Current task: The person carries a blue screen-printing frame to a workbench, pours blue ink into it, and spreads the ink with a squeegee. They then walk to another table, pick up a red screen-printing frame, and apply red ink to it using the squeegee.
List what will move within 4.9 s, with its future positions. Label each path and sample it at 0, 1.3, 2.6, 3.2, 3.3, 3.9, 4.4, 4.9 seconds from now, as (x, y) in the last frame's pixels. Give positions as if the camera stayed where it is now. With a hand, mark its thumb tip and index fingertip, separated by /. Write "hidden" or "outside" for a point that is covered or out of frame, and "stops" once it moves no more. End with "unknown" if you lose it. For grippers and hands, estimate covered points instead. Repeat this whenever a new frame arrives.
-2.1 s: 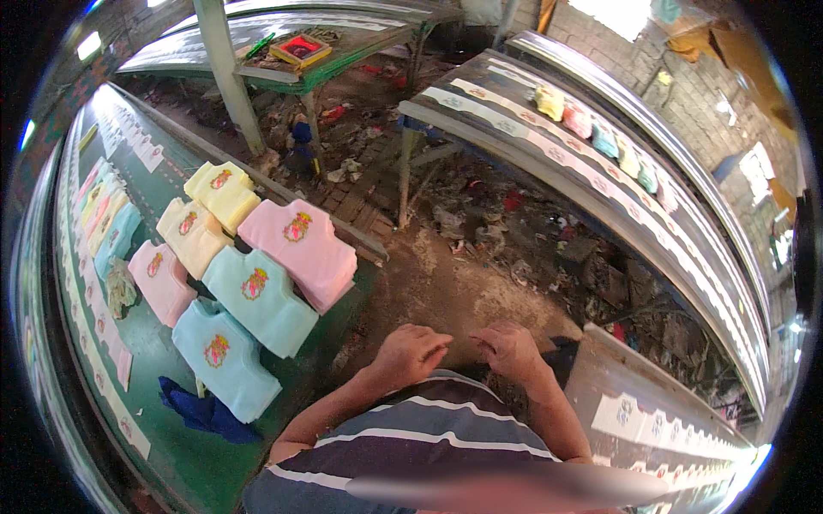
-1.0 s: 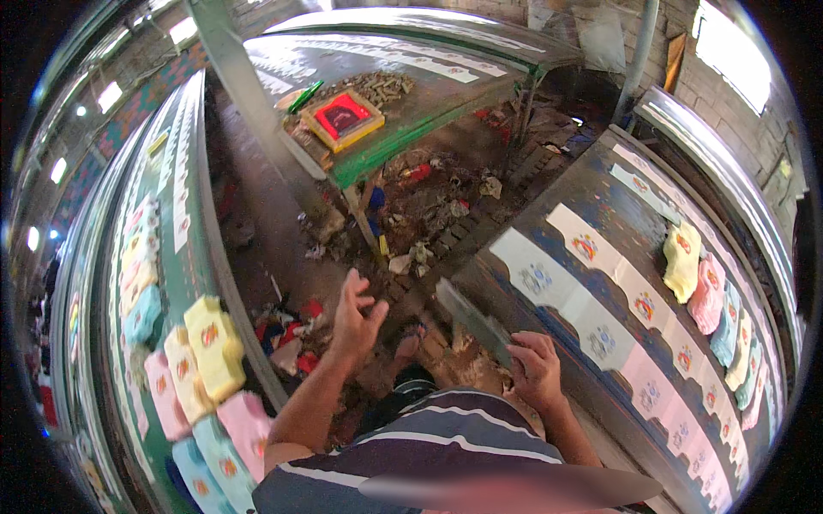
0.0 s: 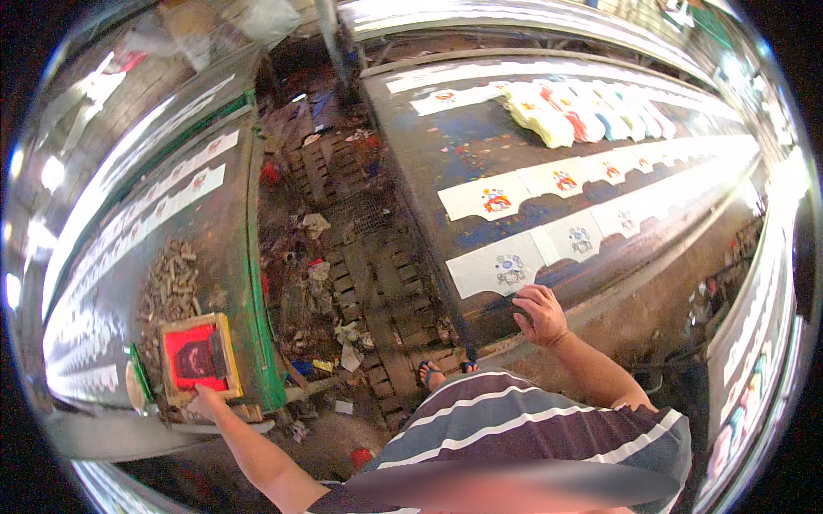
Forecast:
wooden screen-printing frame with red ink: (198, 359) (565, 247) (699, 454) outside outside hidden hidden hidden
flat gray squeegee: (217, 355) (563, 293) (677, 447) (673, 505) (669, 502) outside hidden hidden
left hand: (196, 380)/(190, 405) (563, 262)/(525, 239) (704, 428)/(700, 427) (694, 495)/(691, 492) (694, 497)/(692, 495) unknown
right hand: (518, 316)/(517, 301) (652, 308)/(644, 292) (671, 485)/(673, 482) outside outside outside unknown

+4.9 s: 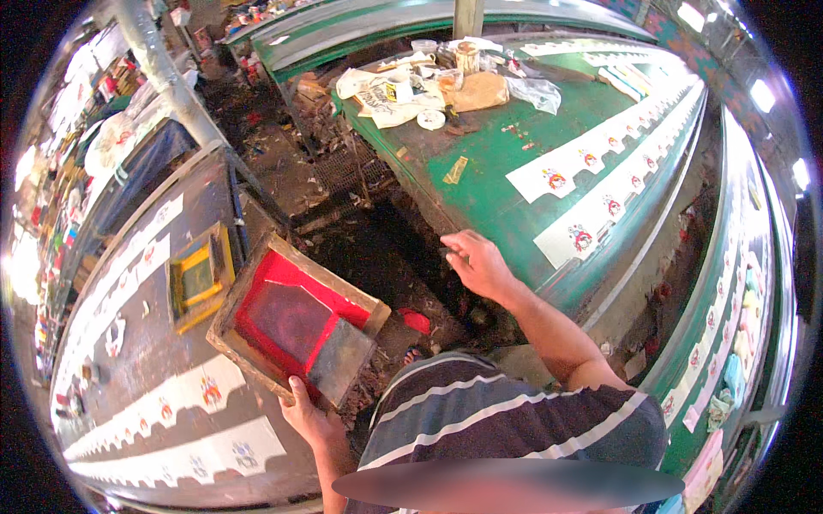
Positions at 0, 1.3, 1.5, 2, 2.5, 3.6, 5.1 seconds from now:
wooden screen-printing frame with red ink: (296, 321) (254, 169) (250, 166) (241, 175) (263, 141) (250, 88) (164, 144)
flat gray squeegee: (339, 361) (273, 190) (269, 185) (262, 192) (280, 157) (264, 91) (178, 124)
clear plastic bag with a bun: hidden (451, 101) (446, 94) (405, 91) (405, 96) hidden hidden
left hand: (292, 377)/(290, 370) (244, 190)/(243, 208) (254, 202)/(236, 192) (251, 214)/(230, 202) (262, 174)/(249, 156) (244, 100)/(244, 108) (176, 131)/(180, 145)
right hand: (450, 256)/(445, 241) (455, 101)/(467, 101) (450, 95)/(459, 96) (409, 87)/(414, 91) (418, 84)/(422, 89) (295, 70)/(295, 70) (158, 130)/(155, 145)

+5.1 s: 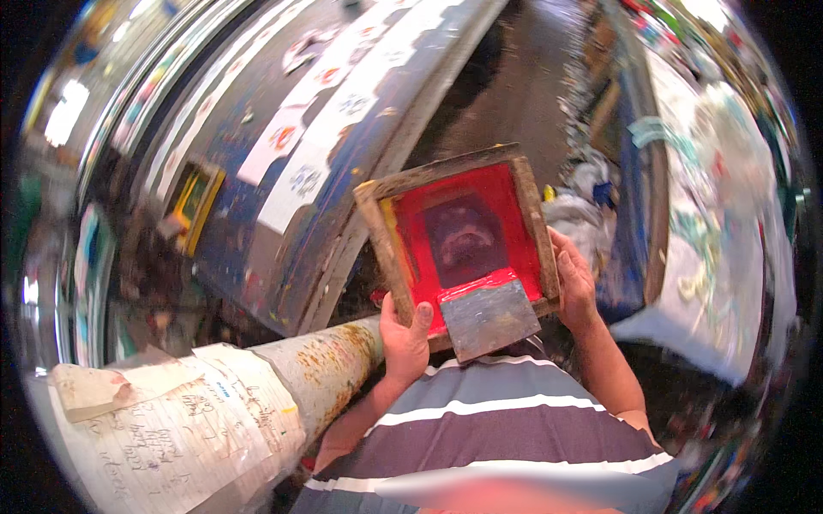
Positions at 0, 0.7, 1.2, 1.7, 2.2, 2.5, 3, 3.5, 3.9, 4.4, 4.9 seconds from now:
wooden screen-printing frame with red ink: (460, 247) (396, 136) (306, 172) (296, 173) (310, 186) stops
flat gray squeegee: (489, 319) (450, 161) (344, 184) (332, 184) (344, 197) (344, 197) (344, 197) (344, 197) (344, 197) (332, 199) (332, 186)
left hand: (426, 299)/(415, 282) (377, 182)/(331, 179) (293, 219)/(274, 213) (285, 222)/(271, 218) (299, 233)/(292, 230) (300, 234)/(293, 231) (300, 233)/(293, 231) (299, 234)/(293, 234) (299, 233)/(294, 233) (302, 233)/(298, 233) (300, 227)/(297, 226)
right hand: (562, 253)/(539, 223) (456, 99)/(440, 93) (349, 132)/(339, 130) (341, 137)/(329, 133) (352, 152)/(340, 141) (354, 151)/(340, 140) (354, 151)/(341, 140) (352, 150)/(340, 140) (350, 142)/(338, 134) (350, 177)/(328, 183) (341, 159)/(323, 169)

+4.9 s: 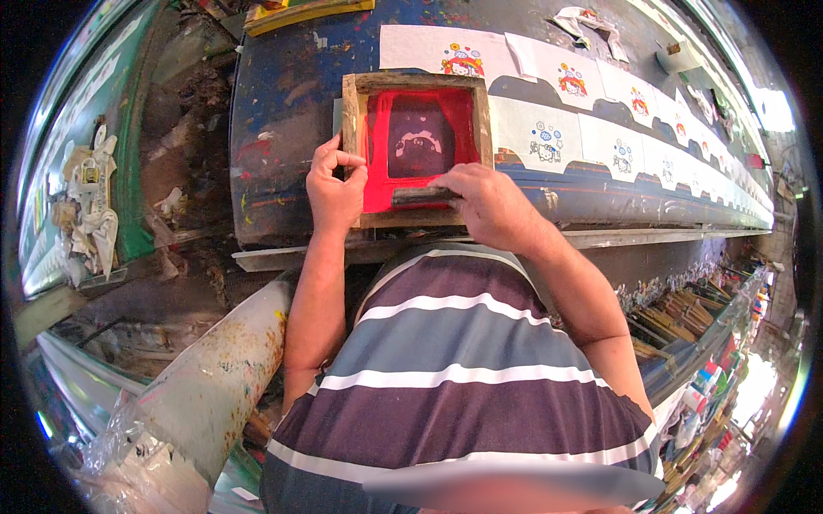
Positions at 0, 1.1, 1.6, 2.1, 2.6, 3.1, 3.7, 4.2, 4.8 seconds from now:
wooden screen-printing frame with red ink: (417, 149) (415, 149) (416, 149) (415, 149) (413, 147) (411, 145) (435, 142) (533, 147) (534, 151)
flat gray squeegee: (424, 195) (423, 170) (423, 149) (415, 112) (415, 202) (423, 208) (446, 210) (548, 208) (545, 206)
left hand: (360, 167)/(359, 164) (358, 170)/(357, 167) (358, 169)/(356, 167) (357, 171)/(356, 168) (354, 170)/(354, 167) (351, 168)/(348, 141) (364, 167)/(366, 157) (479, 165)/(484, 159) (471, 165)/(472, 156)
right hand: (461, 200)/(439, 181) (454, 187)/(433, 168) (458, 156)/(435, 140) (448, 127)/(422, 110) (436, 222)/(414, 201) (461, 227)/(460, 202) (503, 219)/(503, 190) (579, 217)/(584, 195) (582, 223)/(585, 199)

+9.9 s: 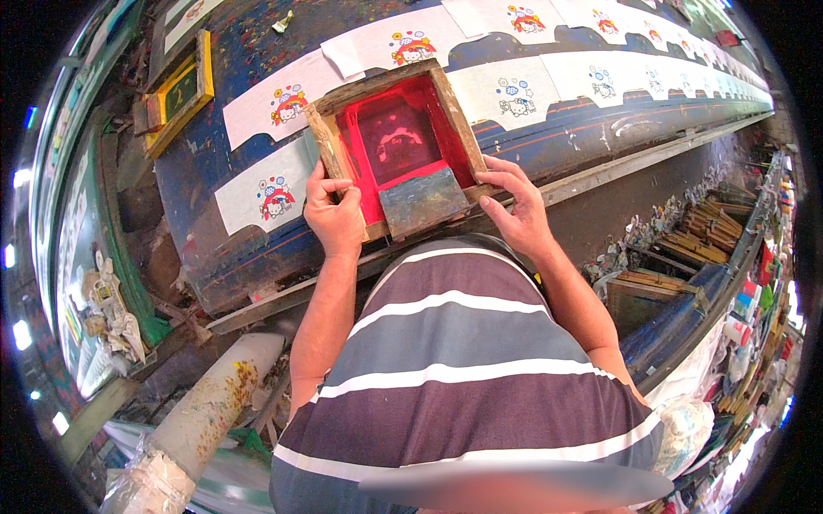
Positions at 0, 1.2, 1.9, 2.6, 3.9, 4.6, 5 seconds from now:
wooden screen-printing frame with red ink: (396, 149) (396, 147) (388, 147) (401, 149) (452, 117) (512, 107) (512, 106)
flat gray squeegee: (423, 203) (423, 203) (409, 198) (382, 121) (486, 177) (545, 157) (546, 156)
left hand: (351, 186)/(346, 184) (352, 185)/(350, 184) (333, 178)/(312, 161) (344, 173)/(323, 147) (401, 167)/(397, 147) (456, 148)/(450, 130) (458, 148)/(453, 131)
right hand: (482, 202)/(479, 176) (467, 217)/(462, 193) (444, 190)/(424, 184) (419, 123)/(391, 112) (532, 182)/(532, 160) (595, 170)/(588, 150) (589, 167)/(589, 148)

